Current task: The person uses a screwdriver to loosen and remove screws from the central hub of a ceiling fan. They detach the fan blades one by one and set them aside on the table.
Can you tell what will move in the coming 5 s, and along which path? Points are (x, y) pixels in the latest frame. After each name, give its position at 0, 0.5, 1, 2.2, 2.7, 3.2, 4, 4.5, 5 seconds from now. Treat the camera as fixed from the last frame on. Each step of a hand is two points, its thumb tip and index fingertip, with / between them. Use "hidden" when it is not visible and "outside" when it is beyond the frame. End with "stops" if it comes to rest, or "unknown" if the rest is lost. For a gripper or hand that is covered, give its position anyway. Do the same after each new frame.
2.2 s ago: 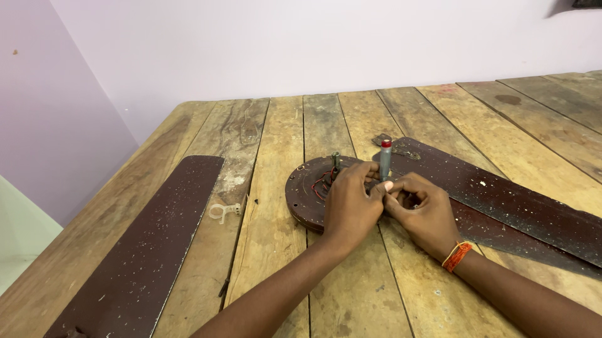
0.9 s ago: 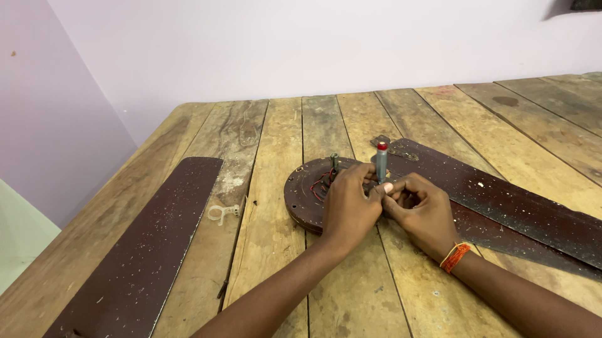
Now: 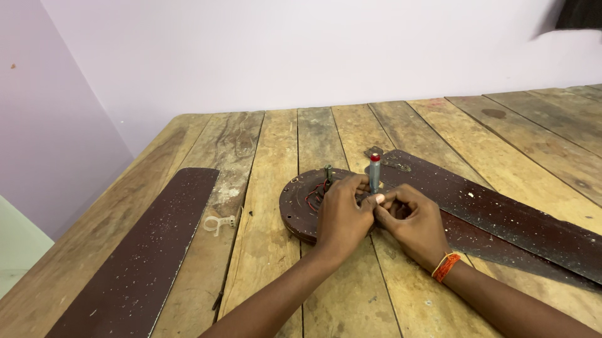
grey screwdriver with red cap: (373, 184) (375, 183) (375, 183) (374, 183) (377, 182) (377, 185) (378, 187) (393, 183) (415, 187)
left hand: (378, 198)/(369, 187) (378, 198)/(369, 182) (377, 198)/(368, 186) (377, 198)/(370, 186) (374, 194)/(372, 184) (380, 198)/(372, 187) (381, 199)/(372, 191) (377, 195)/(379, 180) (323, 189)/(315, 160)
right hand: (377, 210)/(383, 207) (376, 210)/(379, 206) (378, 211)/(378, 209) (376, 212)/(379, 211) (376, 211)/(374, 207) (375, 210)/(381, 212) (376, 210)/(378, 211) (381, 203)/(379, 202) (396, 195)/(386, 195)

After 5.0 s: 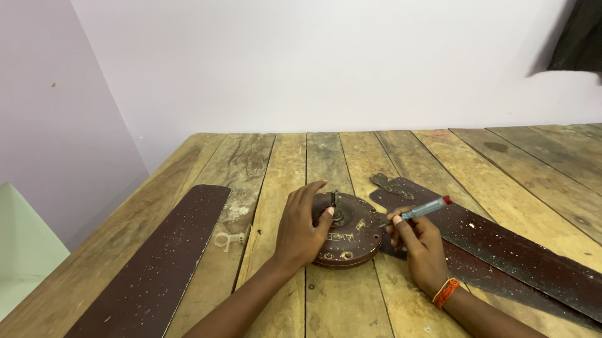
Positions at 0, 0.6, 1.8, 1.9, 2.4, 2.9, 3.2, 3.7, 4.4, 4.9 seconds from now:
grey screwdriver with red cap: (417, 212) (415, 227) (406, 282) (404, 283) (398, 297) (405, 286) (402, 284) (403, 281) (404, 276) (401, 274)
left hand: (329, 210)/(323, 183) (333, 215)/(328, 200) (338, 218)/(322, 202) (338, 218)/(322, 202) (341, 218)/(322, 202) (345, 222)/(320, 202) (348, 229)/(317, 204) stops
right hand: (398, 220)/(389, 219) (393, 221)/(393, 219) (395, 286)/(391, 269) (393, 287)/(388, 268) (388, 305)/(383, 286) (398, 293)/(391, 274) (390, 293)/(385, 273) (389, 294)/(374, 261) (406, 284)/(397, 269) (400, 282)/(397, 262)

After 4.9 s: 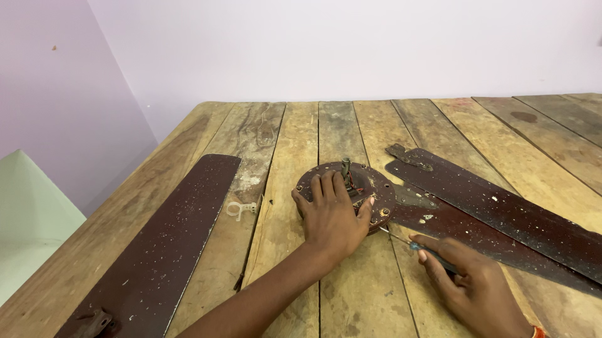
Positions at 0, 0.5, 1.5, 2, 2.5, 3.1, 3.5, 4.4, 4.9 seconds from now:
right hand: (419, 258)/(416, 237) (417, 258)/(412, 236) (409, 270)/(403, 243) (408, 257)/(403, 232) (408, 259)/(402, 233) (410, 265)/(396, 232) (411, 259)/(399, 233) (411, 256)/(411, 238) (409, 253)/(405, 235)

